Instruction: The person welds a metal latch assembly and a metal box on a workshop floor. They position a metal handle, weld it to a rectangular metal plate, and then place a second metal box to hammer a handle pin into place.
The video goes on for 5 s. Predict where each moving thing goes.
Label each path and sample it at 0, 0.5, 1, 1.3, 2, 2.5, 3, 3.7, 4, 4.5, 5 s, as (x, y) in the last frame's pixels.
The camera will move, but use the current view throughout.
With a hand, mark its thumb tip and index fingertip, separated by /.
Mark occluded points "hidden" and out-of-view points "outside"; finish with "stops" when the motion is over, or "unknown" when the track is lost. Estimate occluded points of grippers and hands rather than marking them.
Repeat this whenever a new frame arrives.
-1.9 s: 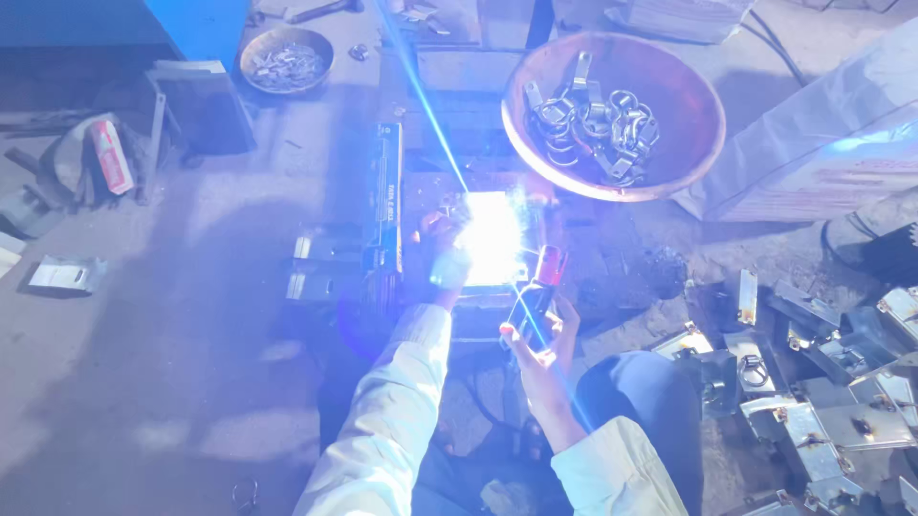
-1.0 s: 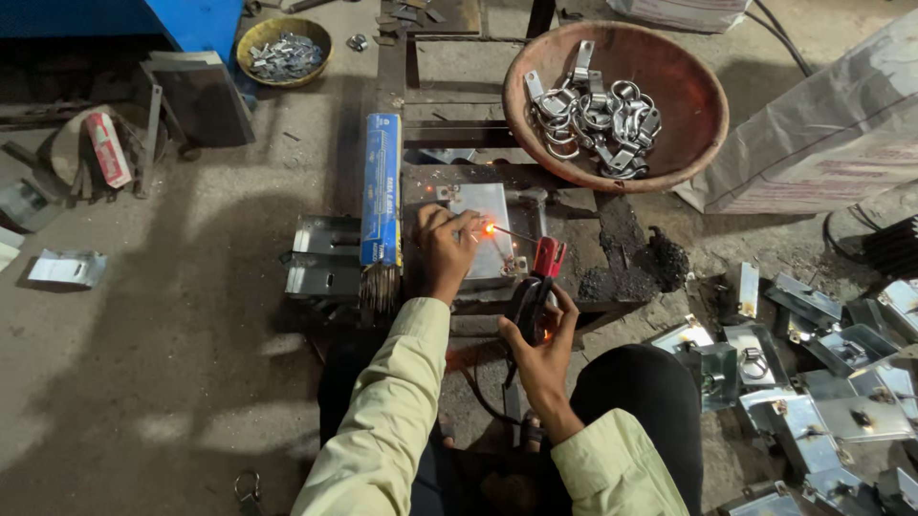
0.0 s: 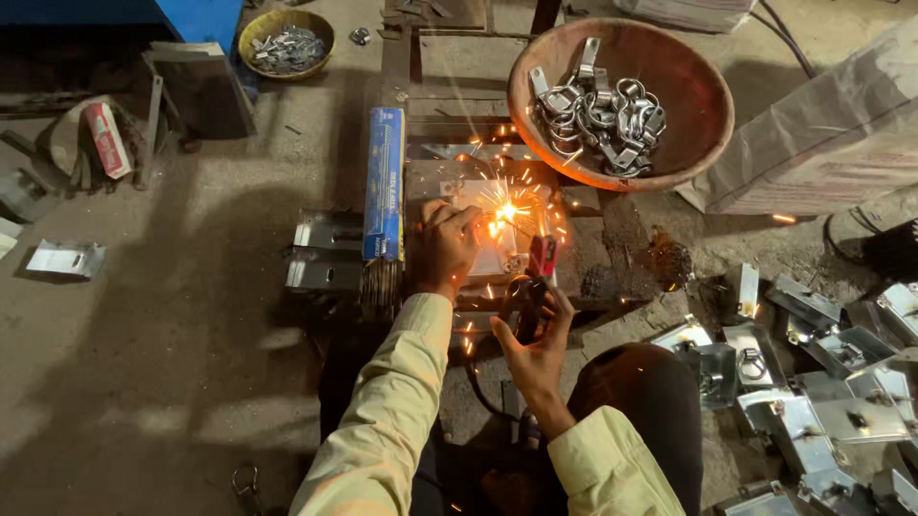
red and black electrode holder: (535, 282) (527, 280) (710, 304) (733, 431) hidden hidden hidden hidden (727, 280) (554, 272) (540, 266)
metal latch box with ring handle: (479, 229) (480, 227) (481, 226) (484, 228) (481, 209) (487, 256) (489, 262) (491, 232) (488, 223) stops
left hand: (471, 220)/(479, 215) (472, 216)/(480, 213) (471, 216)/(476, 209) (480, 221)/(465, 203) (501, 248)/(446, 232) (425, 284)/(483, 268) (433, 298)/(499, 291) (448, 267)/(434, 197) (446, 266)/(430, 228) (489, 369)/(485, 353) (498, 384)/(500, 366)
right hand: (495, 320)/(549, 285) (490, 320)/(542, 280) (714, 338)/(699, 314) (759, 435)/(732, 417) (689, 398)/(691, 382) (533, 342)/(558, 311) (589, 355)/(654, 318) (735, 402)/(711, 394) (735, 300)/(722, 275) (516, 308)/(566, 268) (509, 307)/(554, 263)

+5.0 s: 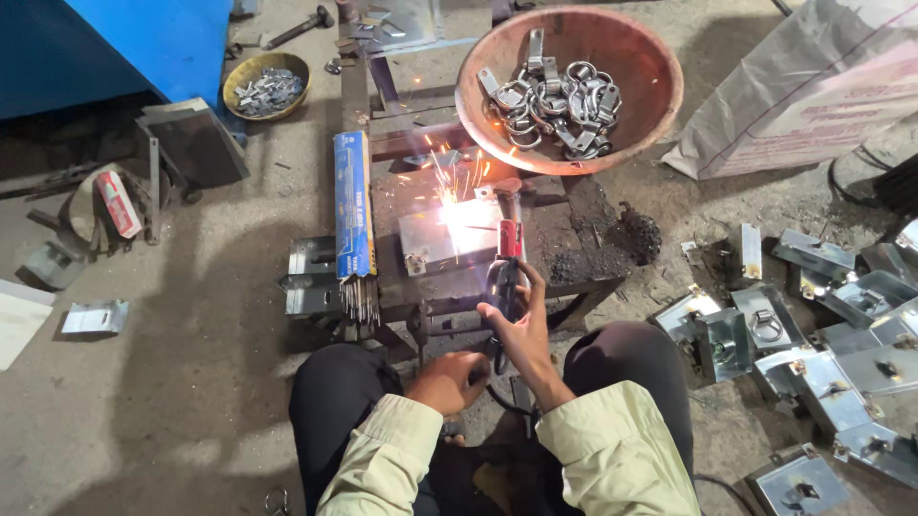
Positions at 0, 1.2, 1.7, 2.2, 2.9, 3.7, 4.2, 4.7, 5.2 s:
red and black electrode holder: (506, 265) (518, 255) (459, 295) (438, 287) (426, 279) (429, 279) (685, 238) (770, 361) hidden
metal latch box with ring handle: (450, 235) (450, 235) (450, 235) (450, 235) (450, 235) (450, 235) (450, 235) (458, 231) (576, 184)
left hand: (485, 384)/(486, 367) (545, 475)/(565, 469) (349, 339)/(369, 327) (372, 287)/(368, 272) (348, 284)/(342, 272) (347, 286)/(342, 275) (364, 276)/(353, 255) (444, 272)/(406, 205) (629, 309)/(590, 240)
right hand: (481, 309)/(521, 261) (488, 297)/(538, 247) (477, 331)/(471, 293) (466, 324)/(450, 289) (452, 314)/(439, 278) (454, 313)/(439, 276) (699, 273)/(681, 238) (796, 354)/(752, 351) unknown

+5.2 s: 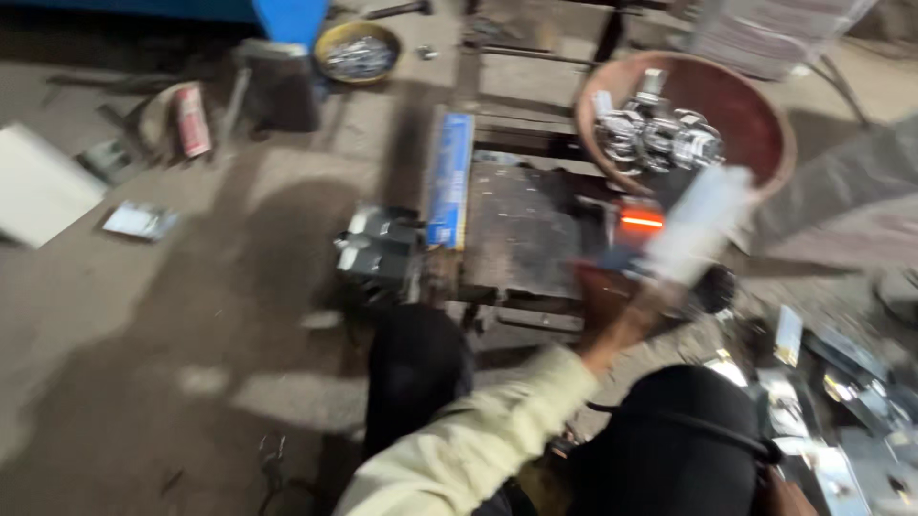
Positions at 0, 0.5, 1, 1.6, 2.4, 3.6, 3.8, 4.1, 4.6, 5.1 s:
slotted metal box: hidden hidden hidden (387, 297) (497, 254) (546, 300) (551, 296) (552, 295) (554, 282) (544, 282)
metal ring handle with tab: hidden hidden hidden hidden hidden hidden (666, 189) (659, 184) (592, 295) (513, 277)
left hand: (706, 358)/(678, 285) (437, 237)/(436, 235) (387, 310)/(387, 306) (372, 311)/(374, 294) (492, 233)/(492, 216) (559, 360)/(556, 345) (570, 342)/(561, 328) (569, 329)/(560, 315) (562, 306)/(556, 273) (508, 275)/(504, 270)

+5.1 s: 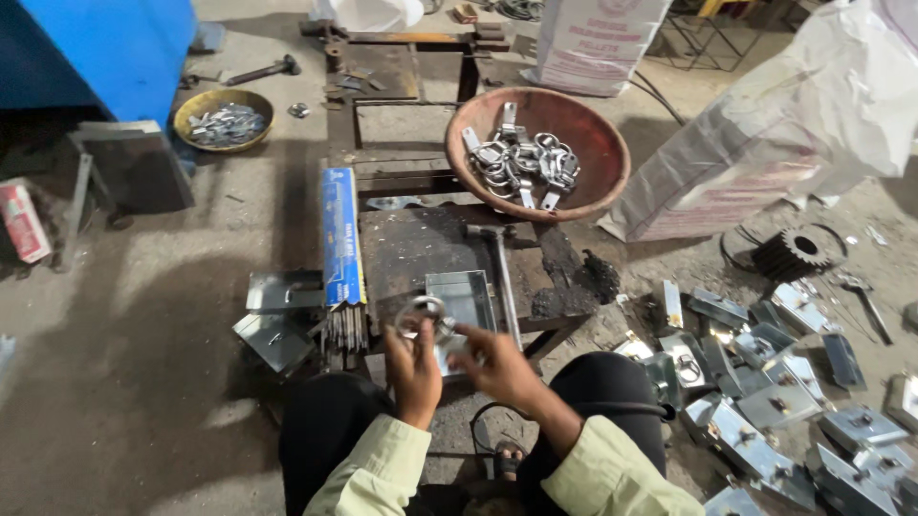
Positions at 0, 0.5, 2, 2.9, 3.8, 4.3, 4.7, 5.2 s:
slotted metal box: (462, 318) (466, 320) (464, 328) (440, 260) (439, 262) (441, 259) (409, 253) (452, 278)
metal ring handle with tab: (430, 322) (462, 327) (466, 337) (464, 272) (459, 282) (464, 275) (424, 276) (454, 275)
steel-handled hammer: (503, 280) (503, 280) (502, 345) (538, 319) (486, 306) (516, 269) stops
left hand: (424, 324)/(419, 318) (472, 347)/(467, 336) (480, 386)/(478, 365) (434, 226)/(429, 243) (434, 222)/(428, 239) (434, 220)/(430, 237) (384, 240)/(402, 253) (438, 287)/(432, 282)
right hand: (460, 358)/(454, 337) (476, 330)/(468, 313) (537, 390)/(538, 361) (536, 356)/(547, 325) (503, 349)/(508, 318) (519, 285)/(524, 264) (530, 284)/(528, 272) (729, 399)/(719, 412)

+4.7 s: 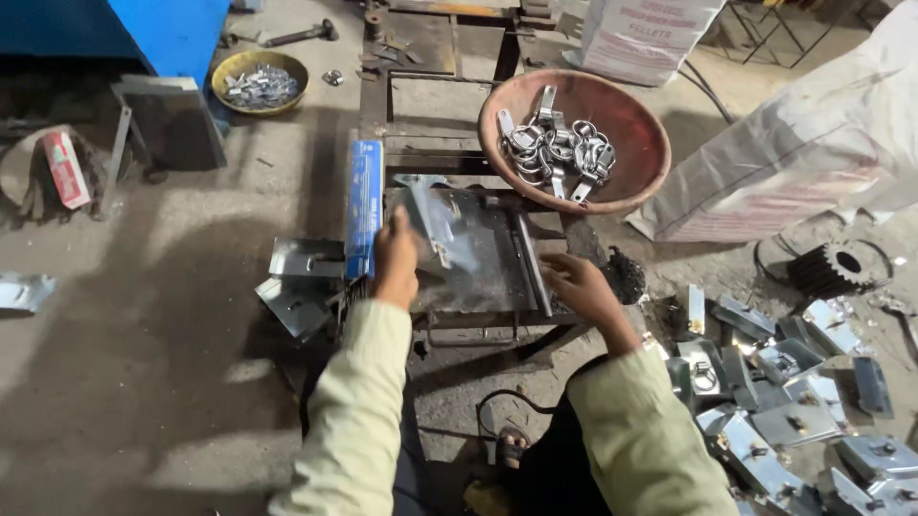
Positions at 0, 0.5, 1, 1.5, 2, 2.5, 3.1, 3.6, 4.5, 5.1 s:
red and black electrode holder: hidden hidden hidden (595, 291) (515, 301) (509, 299) (511, 296) (501, 297) (512, 300) (509, 296)
slotted metal box: (427, 229) (468, 258) stops
metal ring handle with tab: (440, 254) (471, 255) (472, 252) (473, 251) (470, 250) (470, 251) (472, 250) hidden hidden hidden
left hand: (404, 213)/(421, 228) (454, 265)/(448, 260) (470, 245)/(469, 241) (468, 246)/(467, 240) stops
right hand: (547, 273)/(547, 260) (739, 411)/(727, 423) (689, 415)/(667, 419) (606, 316)/(608, 294) (483, 328)/(529, 300) (476, 331)/(522, 300) stops

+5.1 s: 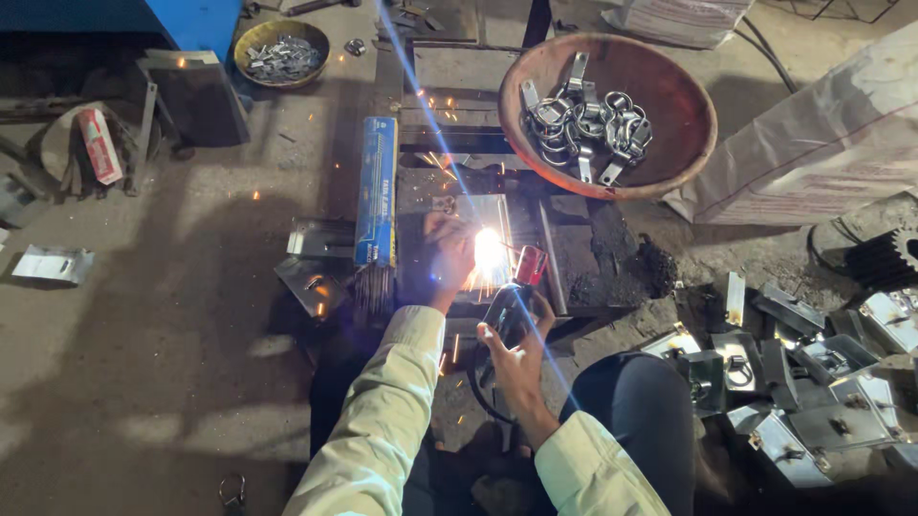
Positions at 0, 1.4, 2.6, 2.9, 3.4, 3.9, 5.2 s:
slotted metal box: (475, 244) (478, 242) (490, 242) (454, 221) (494, 265) (477, 260) (471, 248)
metal ring handle with tab: hidden (487, 238) (493, 232) (458, 209) (494, 256) (467, 280) (473, 242)
left hand: (472, 234)/(477, 229) (475, 236)/(462, 223) (516, 284)/(443, 260) (405, 252)/(459, 252) (438, 308)/(505, 306) (422, 301)/(489, 303) (489, 420)/(482, 402)
right hand: (482, 325)/(527, 293) (692, 440)/(680, 441) (572, 302)/(575, 292) (576, 315)/(580, 301) (511, 238)/(528, 161) (793, 415)/(804, 406) (493, 324)/(547, 281)

